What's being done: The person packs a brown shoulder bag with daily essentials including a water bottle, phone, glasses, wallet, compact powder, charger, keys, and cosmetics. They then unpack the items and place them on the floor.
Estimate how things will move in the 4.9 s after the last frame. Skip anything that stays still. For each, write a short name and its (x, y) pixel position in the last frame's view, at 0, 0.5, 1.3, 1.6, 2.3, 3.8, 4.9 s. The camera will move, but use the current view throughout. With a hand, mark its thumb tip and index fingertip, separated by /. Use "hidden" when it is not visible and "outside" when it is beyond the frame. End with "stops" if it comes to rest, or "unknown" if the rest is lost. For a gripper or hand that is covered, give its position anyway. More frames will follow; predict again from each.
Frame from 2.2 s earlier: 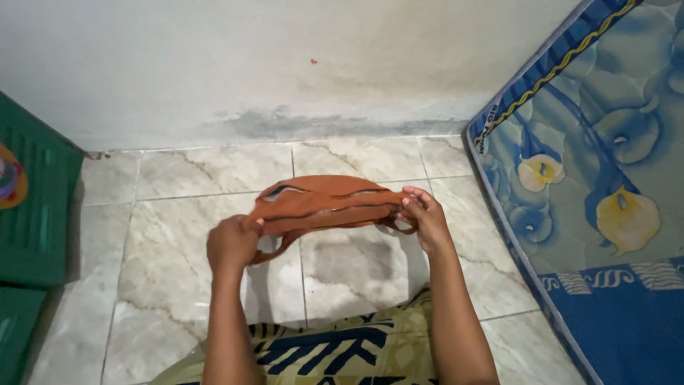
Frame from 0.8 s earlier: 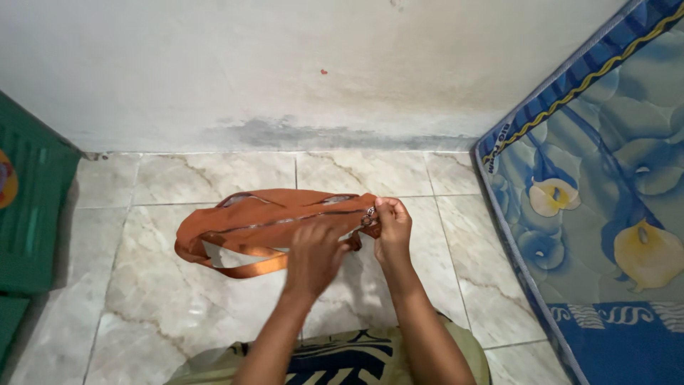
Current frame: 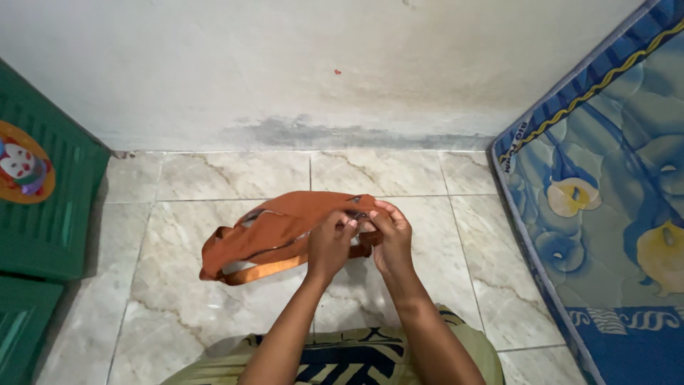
brown shoulder bag: (291, 225) (326, 209) (330, 215) (313, 217) (301, 204) (297, 207) (297, 207)
blue water bottle: hidden (295, 229) (295, 229) (295, 229) (266, 224) (366, 224) (384, 216)
left hand: (353, 223)/(347, 225) (252, 221)/(249, 227) (298, 233)/(301, 228) (294, 226)/(294, 212) (283, 218)/(267, 206) (338, 250)/(325, 203) (335, 243)/(322, 199)
right hand: (375, 211)/(376, 202) (415, 194)/(419, 189) (402, 196)/(403, 191) (356, 239)/(372, 205) (300, 235)/(293, 206) (416, 232)/(428, 199) (424, 230)/(437, 195)

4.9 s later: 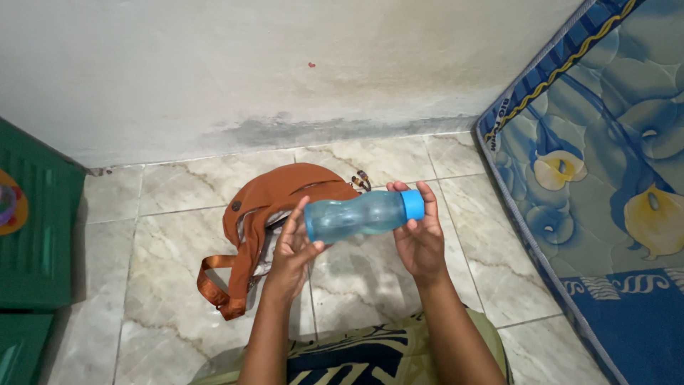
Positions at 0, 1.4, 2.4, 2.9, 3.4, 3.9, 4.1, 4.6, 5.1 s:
brown shoulder bag: (283, 209) (303, 206) (278, 204) (272, 209) stops
blue water bottle: (362, 215) (480, 207) (464, 210) stops
black smartphone: hidden hidden (281, 220) (275, 227) (334, 219) (339, 219) (340, 220) (335, 221) (333, 234)
left hand: (323, 244)/(305, 200) (292, 237)/(285, 237) (274, 250)/(238, 223) (249, 241)/(240, 244) (298, 219)/(299, 203) (311, 234)/(297, 197) (313, 240)/(297, 194) (298, 223)/(288, 196) (323, 231)/(312, 207)
right hand: (409, 220)/(419, 182) (471, 201)/(501, 193) (303, 195)/(299, 188) (303, 227)/(295, 219) (378, 228)/(365, 219) (377, 233)/(383, 199) (369, 238)/(388, 191) (370, 232)/(371, 212) (342, 246)/(336, 233)

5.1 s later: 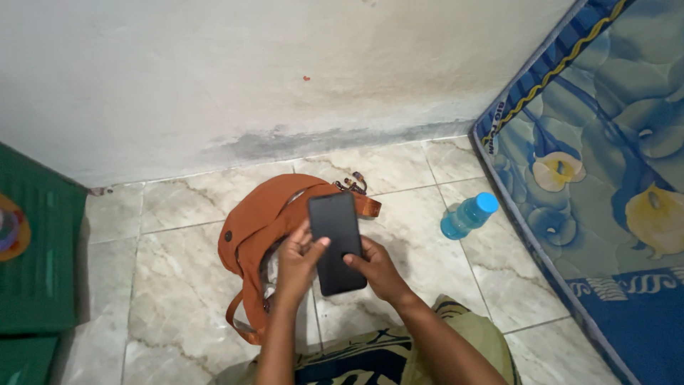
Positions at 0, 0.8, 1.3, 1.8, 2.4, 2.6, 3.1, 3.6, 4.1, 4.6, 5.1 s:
brown shoulder bag: (276, 219) (276, 219) (292, 219) (287, 216) (283, 216) (279, 216) stops
black smartphone: (337, 244) (372, 202) (428, 210) (432, 213) (426, 212) stops
wire-rimmed eyeglasses: hidden hidden hidden hidden hidden hidden hidden (302, 241) (348, 241) (356, 227) (354, 226)
left hand: (326, 241)/(314, 216) (337, 244)/(340, 233) (297, 243)/(293, 235) (271, 258)/(270, 234) (251, 245)/(245, 230) (242, 241)/(230, 229) (253, 256)/(255, 227) (278, 243)/(266, 220) (315, 242)/(319, 225) (320, 237)/(319, 209) (316, 238)/(315, 211)
right hand: (346, 256)/(339, 242) (381, 237)/(382, 208) (430, 221)/(429, 212) (418, 225)/(433, 227) (300, 241)/(284, 224) (282, 209)/(277, 206) (304, 224)/(300, 202) (321, 251)/(305, 225) (376, 249)/(378, 221) (393, 234)/(395, 208) (392, 229)/(393, 204)

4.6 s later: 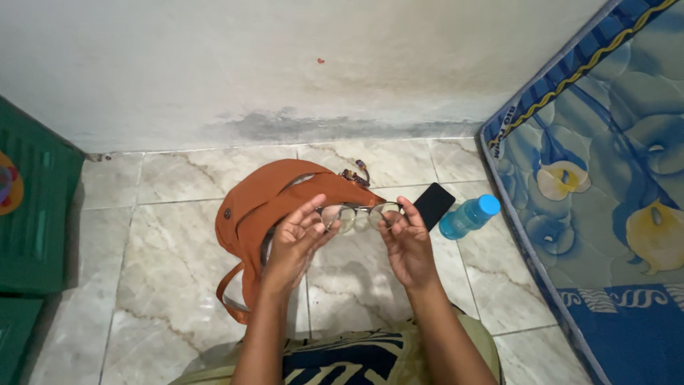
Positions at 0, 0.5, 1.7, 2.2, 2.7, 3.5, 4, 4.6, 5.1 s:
brown shoulder bag: (276, 205) (276, 205) (276, 205) (276, 205) (292, 204) (281, 203) (281, 198) (278, 207) (278, 207)
wire-rimmed eyeglasses: (361, 216) (361, 213) (368, 217) (370, 214) (446, 243) (445, 250) stops
pink wallet: (288, 218) (288, 218) (288, 218) (288, 218) (288, 218) (288, 218) (282, 216) (350, 219) (357, 207)
left hand: (323, 224)/(324, 196) (319, 224)/(320, 198) (320, 231)/(317, 207) (325, 228)/(315, 195) (282, 218)/(279, 213) (253, 210)/(228, 202) (253, 216)/(230, 204) (326, 234)/(317, 195) (329, 233)/(323, 192)
right hand: (396, 226)/(399, 201) (396, 221)/(398, 196) (383, 225)/(395, 218) (387, 222)/(381, 208) (463, 246)/(459, 241) (318, 237)/(316, 228) (287, 230)/(294, 207) (364, 248)/(370, 205) (372, 233)/(395, 191)

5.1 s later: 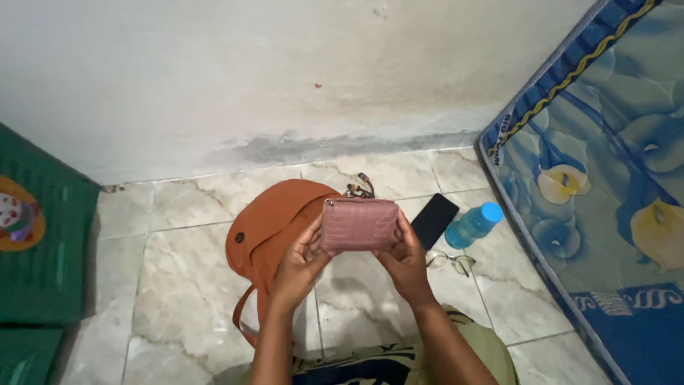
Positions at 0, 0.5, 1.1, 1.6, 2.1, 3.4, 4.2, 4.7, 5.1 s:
pink wallet: (359, 225) (361, 220) (361, 223) (357, 236) (361, 241) (352, 228) (484, 274) (479, 276) (476, 276)
left hand: (333, 252)/(325, 212) (334, 252)/(326, 213) (331, 253)/(327, 215) (335, 264)/(319, 210) (336, 253)/(330, 222) (340, 254)/(312, 206) (292, 261)/(287, 238) (273, 276)/(272, 266) (257, 245)/(250, 225)
right hand: (376, 250)/(396, 207) (378, 248)/(395, 202) (378, 249)/(394, 204) (373, 263)/(373, 224) (386, 244)/(379, 234) (389, 240)/(393, 205) (502, 268)/(499, 252) (502, 265)/(499, 252) (455, 260)/(457, 253)

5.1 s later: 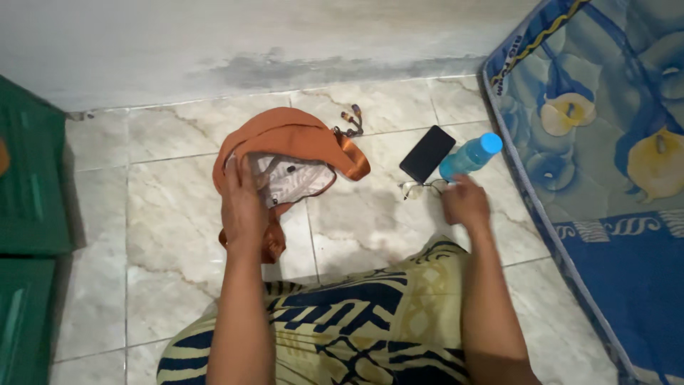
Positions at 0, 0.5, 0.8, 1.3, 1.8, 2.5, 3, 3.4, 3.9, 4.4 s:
round peach powder compact: hidden hidden (278, 197) (366, 199) (347, 186) (342, 172) (347, 174) (347, 174) (348, 177) (356, 181)
left hand: (249, 178)/(240, 158) (256, 197)/(251, 158) (258, 193)/(257, 162) (343, 199)/(331, 170) (328, 193)/(322, 173) (332, 193)/(317, 164) (334, 194)/(321, 164) (336, 194)/(323, 164) (338, 196)/(325, 165) (347, 200)/(333, 164)
right hand: (451, 193)/(453, 186) (259, 192)/(263, 188) (274, 205)/(272, 185) (399, 189)/(361, 192) (377, 187)/(367, 174) (360, 192)/(363, 170) (360, 195)/(367, 161) (361, 195)/(366, 162) (347, 209)/(366, 159) (393, 184)/(344, 185)

